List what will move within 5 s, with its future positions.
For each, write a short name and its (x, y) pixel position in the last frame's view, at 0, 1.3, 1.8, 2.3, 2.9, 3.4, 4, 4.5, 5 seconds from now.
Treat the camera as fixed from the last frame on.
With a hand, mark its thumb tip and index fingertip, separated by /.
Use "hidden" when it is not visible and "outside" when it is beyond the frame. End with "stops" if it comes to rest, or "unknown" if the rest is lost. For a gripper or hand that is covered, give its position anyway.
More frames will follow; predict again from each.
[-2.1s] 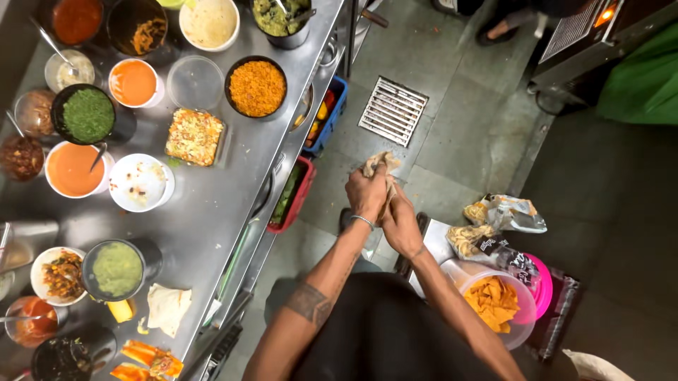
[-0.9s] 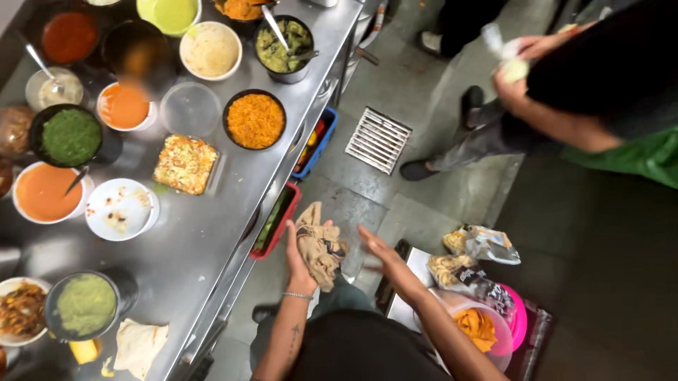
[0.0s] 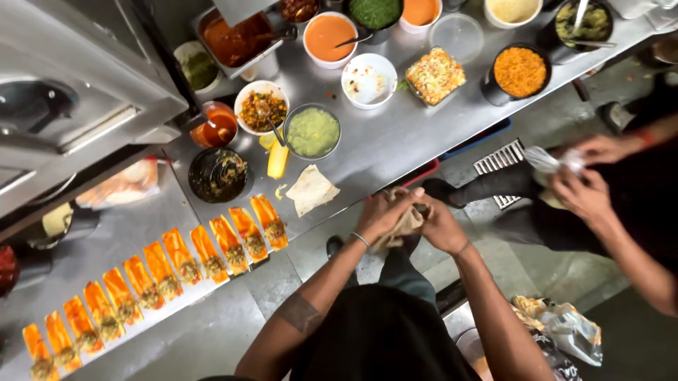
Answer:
beige cloth rag: (400, 217) hidden hidden (372, 142) stops
round steel pan with sauce residue: hidden hidden hidden hidden hidden (114, 164) (141, 204) (217, 246) (120, 351)
right hand: (406, 228)/(398, 198) (557, 314)/(550, 308) (547, 268)/(545, 264) (424, 117)/(423, 107) (415, 138)/(409, 125) (336, 295)/(338, 295) (298, 262)/(297, 250) (314, 258)/(304, 237) (213, 240)/(219, 227)

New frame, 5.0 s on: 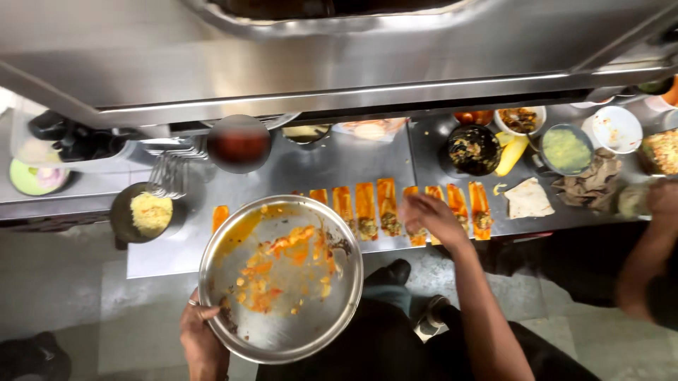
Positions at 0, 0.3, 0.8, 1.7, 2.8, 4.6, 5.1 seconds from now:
round steel pan with sauce residue: (281, 278) (271, 273) (287, 268) (338, 232) (369, 179) hidden (452, 321)
left hand: (213, 310)/(217, 280) (205, 315)/(210, 284) (226, 305)/(230, 276) (289, 268)/(288, 246) (340, 211)/(331, 197) unknown
right hand: (408, 210)/(406, 200) (386, 96)/(409, 80) (410, 73)/(427, 57) (406, 104)/(411, 93) (407, 76)/(406, 66) outside outside

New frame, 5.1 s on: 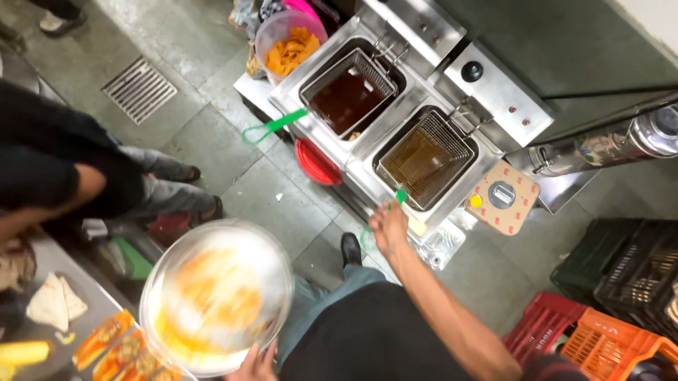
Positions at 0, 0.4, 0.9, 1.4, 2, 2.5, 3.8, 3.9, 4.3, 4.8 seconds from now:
round steel pan with sauce residue: (216, 297) (340, 156) (410, 143) (404, 141) (354, 151) (296, 191) (214, 325) (204, 350) outside outside
wire fryer basket with green handle: (426, 159) (456, 125) (479, 48) (464, 61) (457, 103) (436, 141) hidden hidden hidden hidden
left hand: (248, 330)/(231, 320) (321, 192)/(319, 179) (379, 165)/(383, 154) (371, 167)/(378, 156) (320, 185)/(326, 168) (275, 238)/(273, 220) (244, 378)/(234, 360) outside outside outside
right hand: (396, 194)/(385, 203) (420, 221)/(408, 230) (415, 213)/(397, 225) (406, 208)/(386, 221) (420, 209)/(405, 216) (419, 189)/(414, 192) (221, 319)/(206, 286) (201, 306)/(202, 288) outside outside

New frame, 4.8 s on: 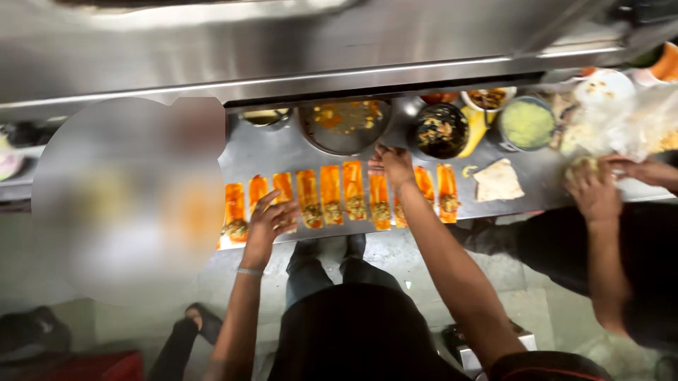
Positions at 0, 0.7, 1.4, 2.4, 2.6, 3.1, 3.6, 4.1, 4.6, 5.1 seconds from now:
left hand: (276, 207)/(279, 191) (296, 237)/(305, 227) (367, 248)/(369, 236) (436, 232)/(437, 220) (437, 230)/(438, 220) (444, 209)/(443, 200) (446, 192)/(444, 190) (450, 192)/(446, 189) (448, 188)/(444, 187) (448, 187)/(444, 185)
right hand: (378, 135)/(376, 141) (438, 138)/(430, 141) (446, 126)/(440, 123) (452, 230)/(454, 218) (451, 226)/(452, 219) (456, 208)/(458, 201) (457, 194)/(457, 191) (455, 191)/(456, 187) (460, 194)/(456, 181) (460, 193)/(460, 188)

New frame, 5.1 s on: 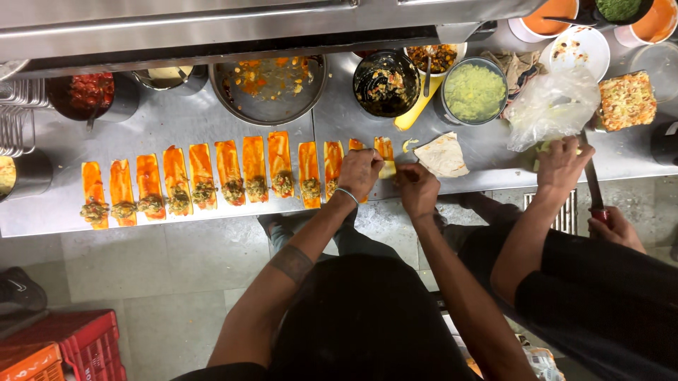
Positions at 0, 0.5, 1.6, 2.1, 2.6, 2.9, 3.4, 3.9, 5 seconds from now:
left hand: (385, 160)/(383, 158) (385, 156)/(382, 155) (378, 170)/(381, 152) (379, 173)/(384, 162) (386, 163)/(382, 156) (387, 160)/(379, 152) (376, 169)/(380, 157) (384, 163)/(381, 153) (379, 159)/(381, 143)
right hand: (398, 168)/(399, 162) (390, 177)/(390, 157) (385, 179)/(383, 159) (383, 169)/(385, 158) (383, 169)/(384, 148) (388, 175)/(385, 153) (383, 169)/(386, 148) (385, 165)/(387, 146) (382, 163)/(380, 141)

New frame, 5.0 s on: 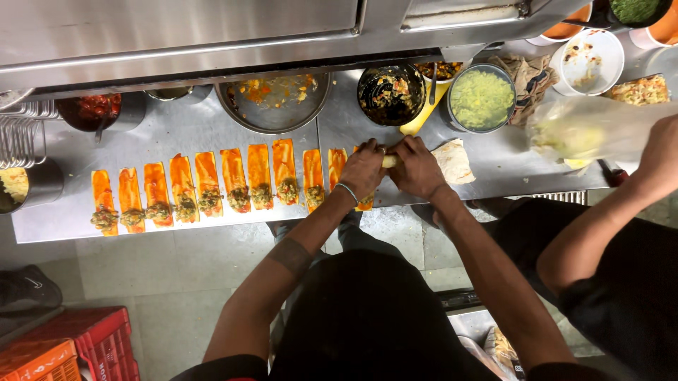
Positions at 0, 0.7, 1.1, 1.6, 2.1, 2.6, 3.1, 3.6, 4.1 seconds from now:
sauced zucchini strip with filling: (390, 160) (388, 152) (391, 148) (393, 151) (390, 150) (393, 170) (382, 173) (338, 173) (277, 188)
left hand: (384, 166)/(386, 149) (383, 163)/(387, 138) (386, 158)/(392, 134) (394, 160)/(393, 144) (400, 144)/(394, 149) (389, 163)/(402, 167) (382, 171)/(395, 176) (336, 173)/(359, 173) (274, 189)/(303, 190)
right hand: (387, 170)/(385, 149) (388, 163)/(385, 135) (386, 158)/(392, 122) (391, 149)/(390, 124) (393, 150)/(393, 126) (380, 185)/(387, 149) (370, 198)/(375, 149) (326, 200)/(331, 156) (265, 212)/(270, 170)

